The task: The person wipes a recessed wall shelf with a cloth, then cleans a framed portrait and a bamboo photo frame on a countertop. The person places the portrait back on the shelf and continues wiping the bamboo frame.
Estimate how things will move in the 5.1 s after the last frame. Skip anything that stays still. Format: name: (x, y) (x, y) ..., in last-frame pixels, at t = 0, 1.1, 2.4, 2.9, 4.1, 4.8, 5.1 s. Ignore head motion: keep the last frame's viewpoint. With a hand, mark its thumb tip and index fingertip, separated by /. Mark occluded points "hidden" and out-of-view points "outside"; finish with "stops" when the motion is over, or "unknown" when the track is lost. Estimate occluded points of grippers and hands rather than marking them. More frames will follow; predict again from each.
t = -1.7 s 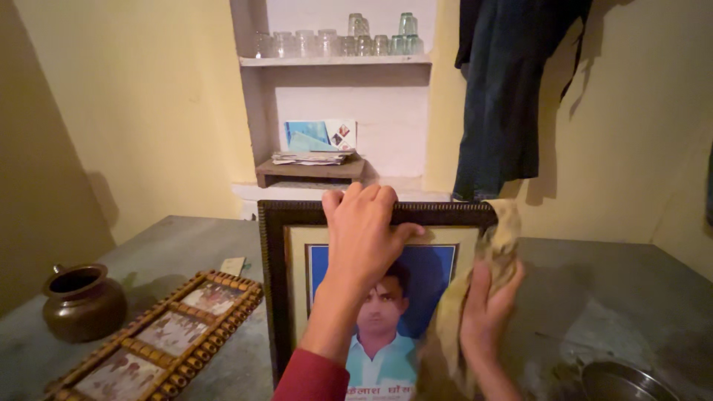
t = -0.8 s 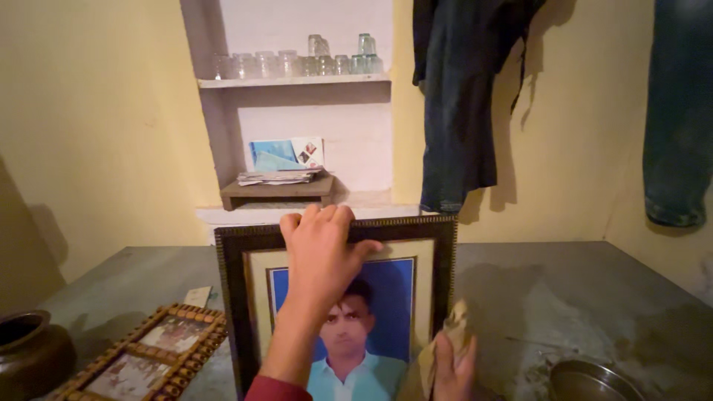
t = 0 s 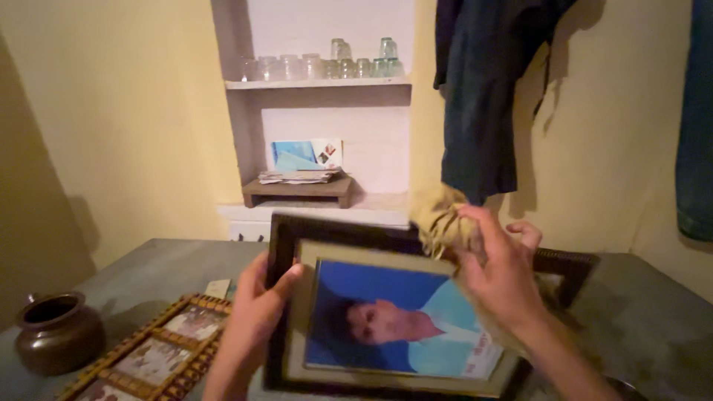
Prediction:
dark-framed portrait of a man: (414, 315) (396, 354) (388, 304) (383, 292) (378, 285) (351, 254) (353, 244)
yellowish cleaning cloth: (448, 228) (276, 284) (535, 332) (548, 321) (376, 243) (417, 352) hidden
left hand: (300, 265)/(300, 253) (249, 290)/(264, 292) (210, 348)/(232, 327) (239, 383)/(259, 320) (297, 349)/(300, 309) (287, 313)/(284, 284) (273, 304)/(273, 280)
right hand: (455, 247)/(457, 212) (306, 306)/(289, 270) (569, 346)/(563, 310) (570, 364)/(583, 329) (348, 278)/(328, 242) (425, 369)/(413, 346) (449, 347)/(464, 296)

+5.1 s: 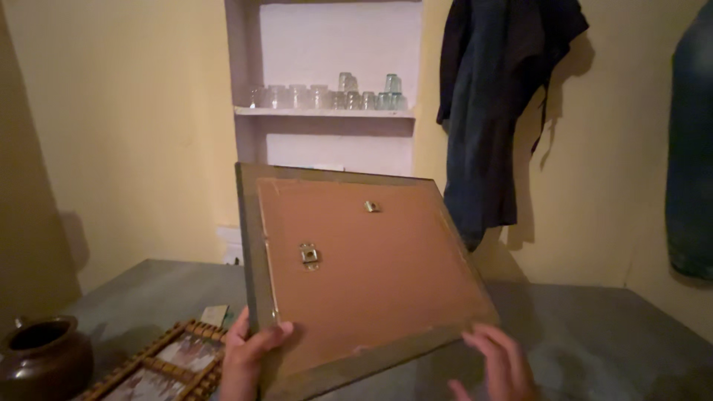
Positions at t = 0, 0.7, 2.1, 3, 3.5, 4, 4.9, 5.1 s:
dark-framed portrait of a man: (362, 271) (584, 248) outside outside outside outside outside outside
left hand: (281, 329)/(281, 304) (452, 296)/(444, 246) outside outside outside outside outside outside
right hand: (453, 380)/(469, 327) (661, 321)/(625, 272) outside outside outside outside outside outside

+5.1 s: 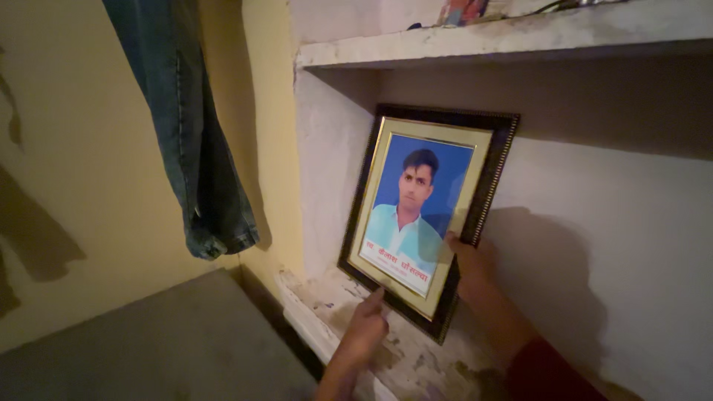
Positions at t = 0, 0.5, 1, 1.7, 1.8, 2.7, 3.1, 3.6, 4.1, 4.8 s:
dark-framed portrait of a man: (414, 214) (413, 218) (421, 234) (401, 287) (401, 287) hidden hidden hidden hidden hidden
left hand: (380, 325)/(388, 287) (373, 325)/(380, 277) (371, 339)/(380, 281) outside outside unknown
right hand: (449, 236)/(450, 235) (450, 257)/(447, 248) (478, 273)/(476, 262) outside/(403, 336) outside/(351, 374) unknown

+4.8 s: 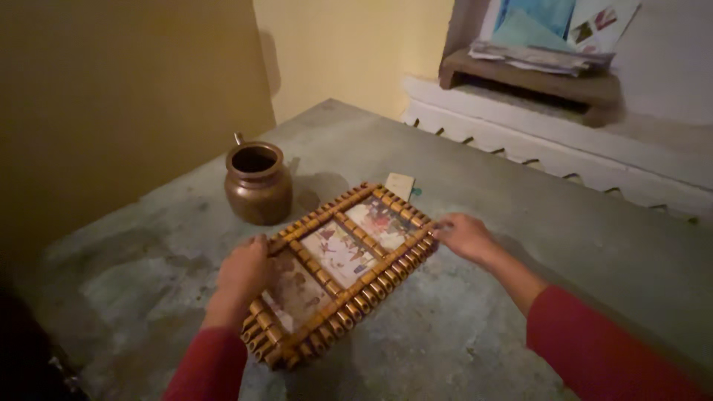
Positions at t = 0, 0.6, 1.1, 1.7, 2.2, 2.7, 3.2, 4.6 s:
bamboo three-photo frame: (336, 254) (338, 257) (349, 255) (458, 347) outside outside outside outside
left hand: (282, 266)/(263, 249) (282, 259)/(269, 242) (296, 262)/(273, 242) outside/(357, 388) outside outside outside outside
right hand: (435, 236)/(442, 228) (424, 228)/(435, 219) (434, 226)/(449, 216) (517, 249)/(524, 224) (515, 289)/(516, 263) (512, 300)/(508, 283) (575, 355)/(558, 325) outside

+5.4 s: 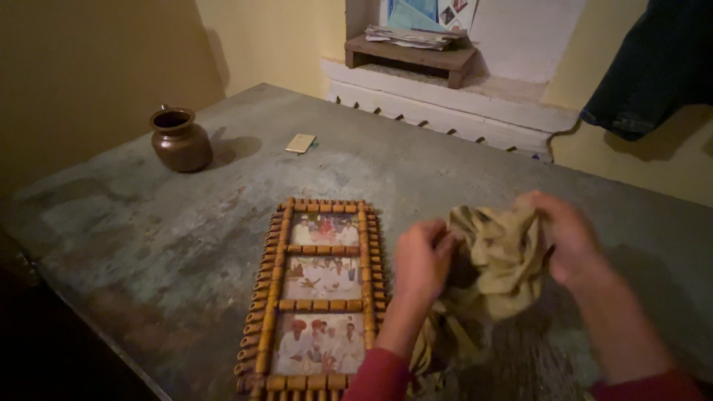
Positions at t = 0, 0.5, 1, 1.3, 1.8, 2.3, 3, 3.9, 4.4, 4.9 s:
yellowish cleaning cloth: (496, 258) (497, 255) (481, 268) (485, 270) (476, 248) (491, 224) (464, 246) (455, 242) (495, 279) (491, 293)
bamboo three-photo frame: (322, 278) (322, 278) (322, 278) (322, 278) (322, 278) (322, 278) (322, 278) (322, 278) (322, 278) (326, 260)
left hand: (457, 235)/(443, 238) (474, 257)/(458, 225) (443, 238)/(443, 213) (460, 230)/(458, 205) (444, 243)/(418, 211) (449, 264)/(436, 239) (465, 227)/(451, 212) (444, 210)/(436, 197) (282, 230)/(278, 218) (291, 216)/(288, 208)
right hand: (528, 201)/(512, 207) (522, 223)/(510, 204) (537, 224)/(526, 208) (499, 223)/(489, 218) (522, 185)/(513, 184) (573, 167)/(567, 158) (480, 226)/(475, 216) (444, 230)/(439, 186) (466, 187)/(460, 181) (369, 215)/(368, 202)

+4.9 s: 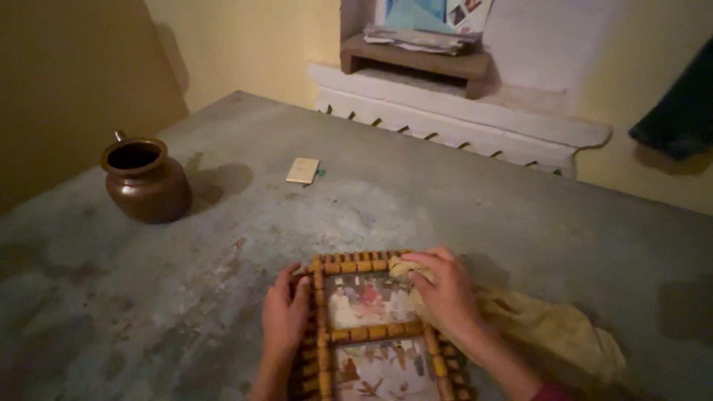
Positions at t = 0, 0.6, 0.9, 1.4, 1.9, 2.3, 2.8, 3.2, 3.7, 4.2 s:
yellowish cleaning cloth: (529, 332) (463, 312) (465, 316) (506, 314) (474, 318) (472, 306) (476, 301) (439, 311) (469, 305) (452, 294)
bamboo three-photo frame: (381, 368) (364, 355) (367, 361) (378, 373) (381, 371) (374, 362) (373, 360) (374, 359) (374, 364) (371, 365)
right hand: (411, 276)/(408, 259) (336, 283)/(331, 274) (351, 309)/(334, 304) (441, 317)/(417, 310) (350, 299)/(336, 291) (358, 253)/(346, 238) (391, 261)/(373, 239) (331, 291)/(322, 256) (399, 259)/(388, 251) (338, 255)/(332, 250)

